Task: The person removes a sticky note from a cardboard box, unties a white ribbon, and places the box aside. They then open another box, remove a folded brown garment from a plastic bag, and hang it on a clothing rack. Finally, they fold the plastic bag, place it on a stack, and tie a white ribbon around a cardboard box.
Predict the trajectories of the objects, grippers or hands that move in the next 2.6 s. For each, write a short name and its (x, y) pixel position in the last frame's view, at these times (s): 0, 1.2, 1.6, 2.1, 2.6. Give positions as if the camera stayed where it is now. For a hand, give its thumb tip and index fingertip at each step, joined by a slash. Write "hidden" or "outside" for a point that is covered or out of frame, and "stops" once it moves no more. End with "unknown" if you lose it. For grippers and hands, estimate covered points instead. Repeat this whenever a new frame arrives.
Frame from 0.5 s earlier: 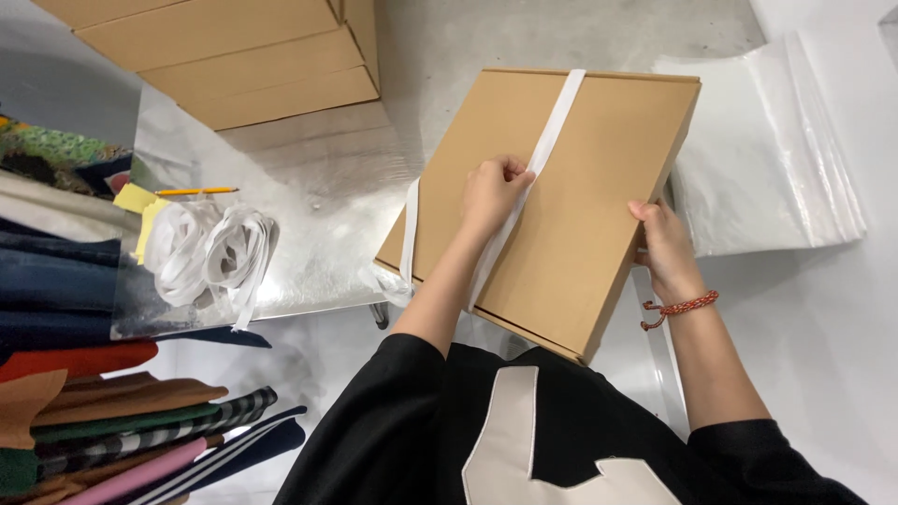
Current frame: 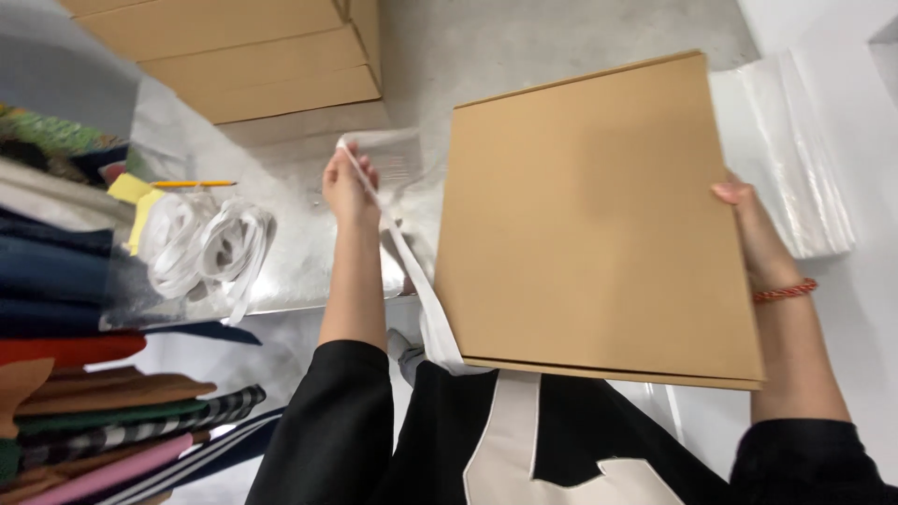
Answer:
flat brown cardboard box: (592, 227) (519, 151) (459, 167) (378, 374) (378, 374)
long white ribbon: (400, 245) (333, 366) (230, 500) outside outside
left hand: (340, 147)/(351, 146) (281, 339)/(288, 336) (181, 469)/(194, 467) outside outside
right hand: (715, 190)/(684, 162) (628, 127)/(615, 124) (534, 190)/(537, 186) (349, 416)/(338, 427) outside

